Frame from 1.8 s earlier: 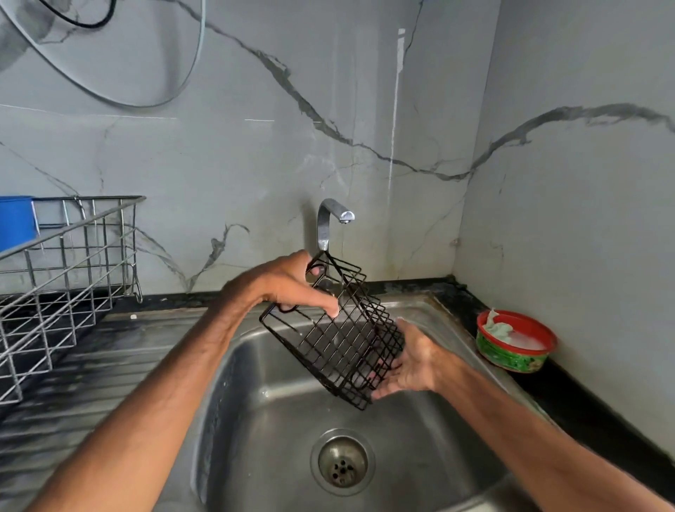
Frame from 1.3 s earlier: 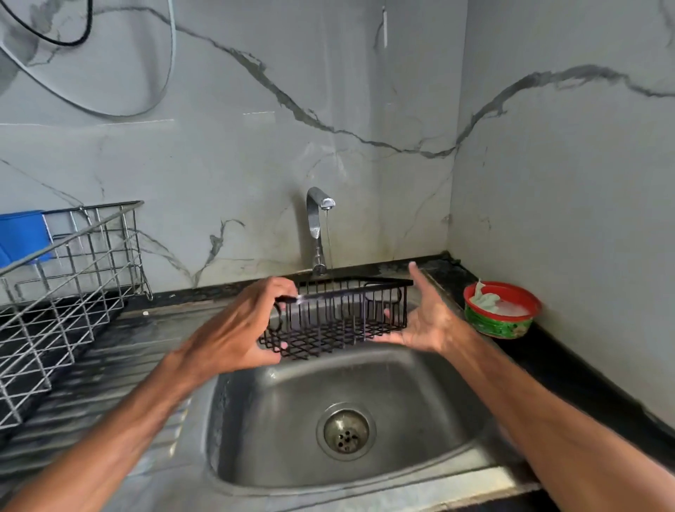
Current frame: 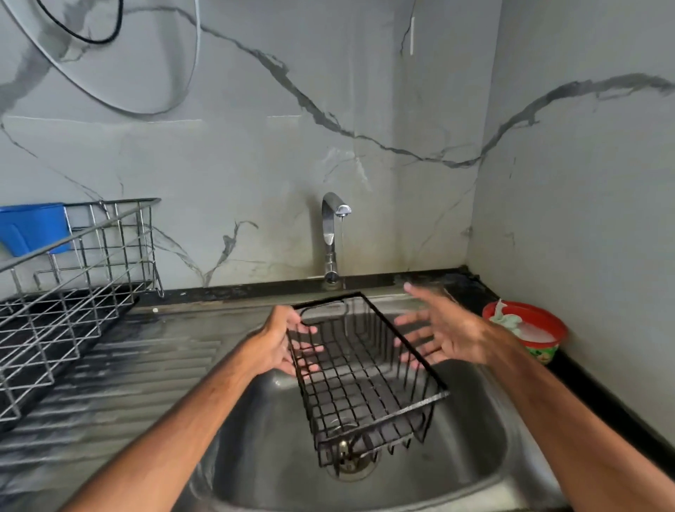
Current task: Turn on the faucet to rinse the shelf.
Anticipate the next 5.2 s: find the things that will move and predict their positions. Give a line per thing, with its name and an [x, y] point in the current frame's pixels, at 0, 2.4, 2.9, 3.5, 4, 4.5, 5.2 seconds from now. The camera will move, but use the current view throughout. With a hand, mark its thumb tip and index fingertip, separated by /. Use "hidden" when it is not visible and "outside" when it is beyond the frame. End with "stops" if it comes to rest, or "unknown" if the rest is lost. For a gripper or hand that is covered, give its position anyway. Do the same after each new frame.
black wire basket shelf: [361, 380] [359, 393] [355, 386] [333, 372] [325, 371] [319, 376] [326, 370]
right hand: [406, 290]/[400, 326] [345, 343]/[346, 340] [341, 348]/[341, 346] [351, 324]/[347, 319] [348, 323]/[343, 344] [344, 335]/[343, 335] [345, 314]/[347, 313]

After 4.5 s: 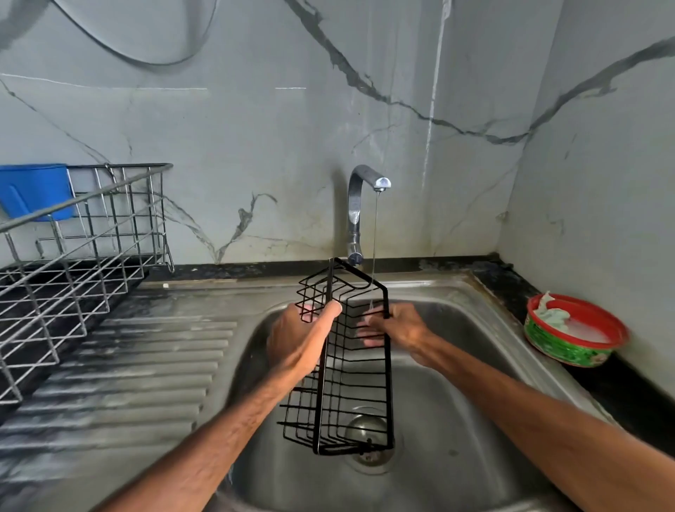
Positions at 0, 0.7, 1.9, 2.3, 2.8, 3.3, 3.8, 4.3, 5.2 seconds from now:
black wire basket shelf: [343, 364] [351, 359] [349, 357] [347, 345] [347, 350] [336, 333] [338, 341] [337, 339] [335, 318]
left hand: [337, 302]/[305, 325] [340, 306]/[303, 299] [341, 306]/[306, 291] [331, 300]/[302, 287] [337, 304]/[306, 290] [321, 298]/[298, 281] [326, 303]/[300, 284] [324, 301]/[299, 284] [314, 288]/[286, 285]
right hand: [367, 322]/[366, 321] [370, 299]/[371, 298] [375, 337]/[368, 291] [371, 328]/[359, 285] [373, 316]/[362, 270] [372, 334]/[350, 298] [375, 345]/[352, 311] [399, 389]/[362, 367] [399, 383]/[385, 365]

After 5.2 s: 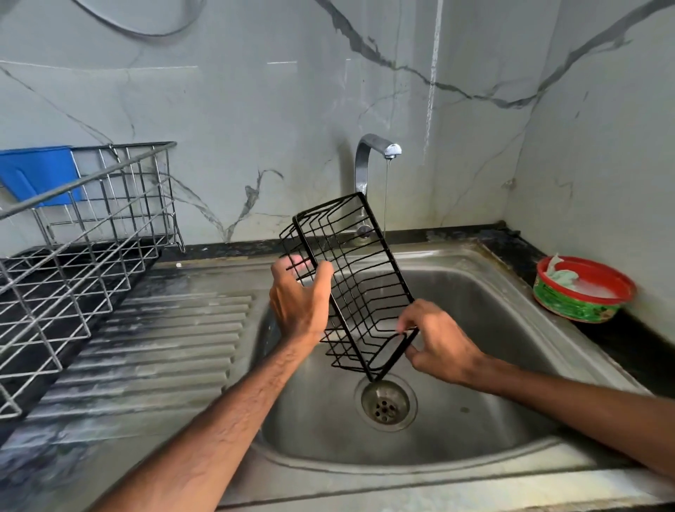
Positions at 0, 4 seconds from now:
black wire basket shelf: [350, 287] [355, 329]
left hand: [330, 257]/[300, 257] [349, 271]/[344, 282]
right hand: [413, 347]/[400, 331] [420, 291]/[410, 281]

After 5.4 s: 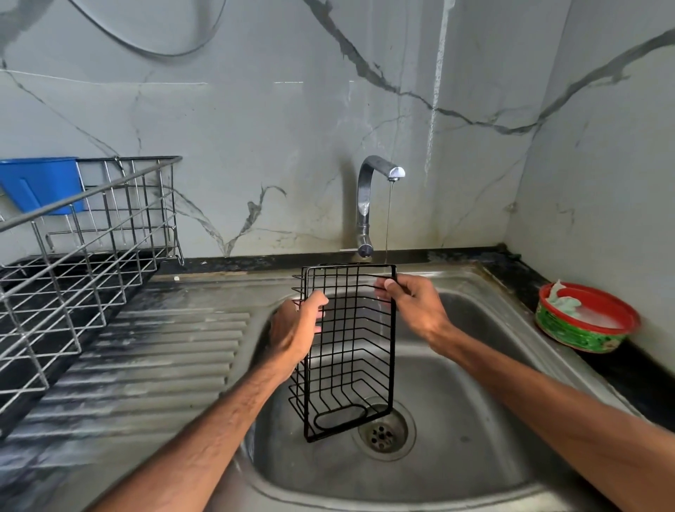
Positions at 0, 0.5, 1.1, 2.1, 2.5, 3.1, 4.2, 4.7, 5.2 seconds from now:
black wire basket shelf: [345, 348] [352, 352] [352, 351] [351, 341] [347, 330] [349, 334] [373, 352] [388, 357] [388, 337]
left hand: [323, 291]/[321, 304] [324, 278]/[320, 327] [327, 283]/[321, 317] [335, 284]/[309, 297] [314, 280]/[296, 298] [327, 279]/[308, 297] [338, 295]/[344, 312] [350, 284]/[344, 304] [353, 320]/[350, 324]
right hand: [388, 283]/[380, 281] [390, 296]/[383, 278] [402, 276]/[400, 263] [386, 363]/[372, 316] [382, 316]/[361, 276] [386, 330]/[364, 291] [396, 321]/[391, 321] [413, 309]/[407, 321] [418, 297]/[419, 318]

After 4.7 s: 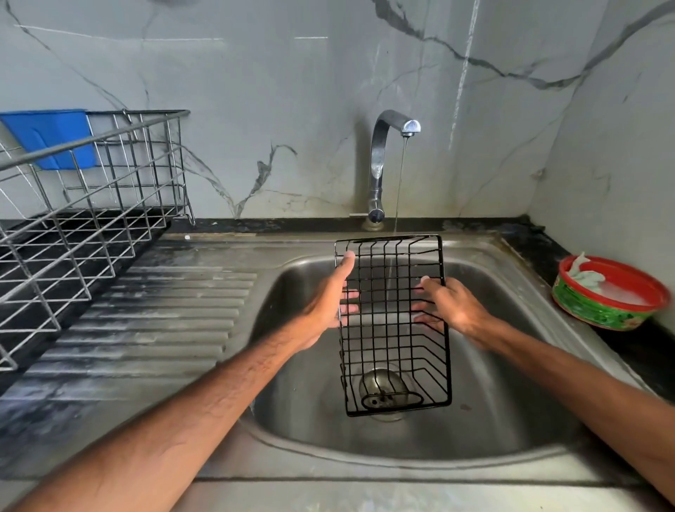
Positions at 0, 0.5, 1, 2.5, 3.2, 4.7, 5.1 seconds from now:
black wire basket shelf: [392, 323] [393, 304] [401, 297] [413, 301] [404, 281] [401, 311] [393, 298]
left hand: [356, 246]/[350, 269] [358, 284]/[356, 289] [362, 278]/[363, 283] [376, 260]/[373, 274] [375, 252]/[368, 263] [367, 268]/[366, 292] [370, 271]/[363, 283]
right hand: [421, 277]/[415, 289] [427, 265]/[427, 287] [370, 272]/[403, 239] [414, 242]/[379, 251] [396, 256]/[361, 279] [409, 235]/[402, 228] [414, 226]/[412, 220]

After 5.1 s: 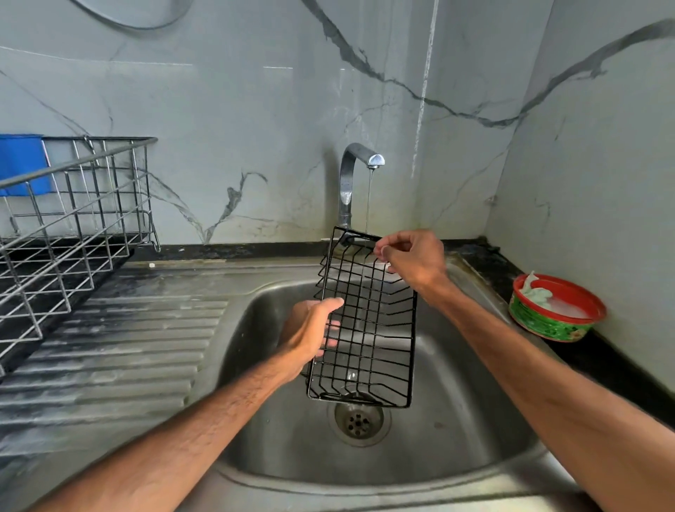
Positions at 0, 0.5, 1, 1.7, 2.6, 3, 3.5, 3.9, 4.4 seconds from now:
black wire basket shelf: [365, 321] [355, 322] [357, 324] [362, 325] [371, 317] [363, 319] [370, 321] [381, 326] [384, 347]
left hand: [342, 296]/[336, 307] [326, 304]/[316, 307] [336, 318]/[323, 310] [348, 319]/[329, 296] [355, 370]/[325, 286] [347, 348]/[316, 295] [348, 340]/[339, 376] [372, 306]/[387, 302] [367, 294]/[383, 290]
right hand: [383, 250]/[380, 244] [341, 225]/[337, 227] [328, 230]/[331, 242] [389, 287]/[383, 250] [422, 308]/[387, 255] [393, 325]/[377, 269] [393, 317]/[390, 269] [387, 311]/[405, 270] [375, 327]/[388, 275]

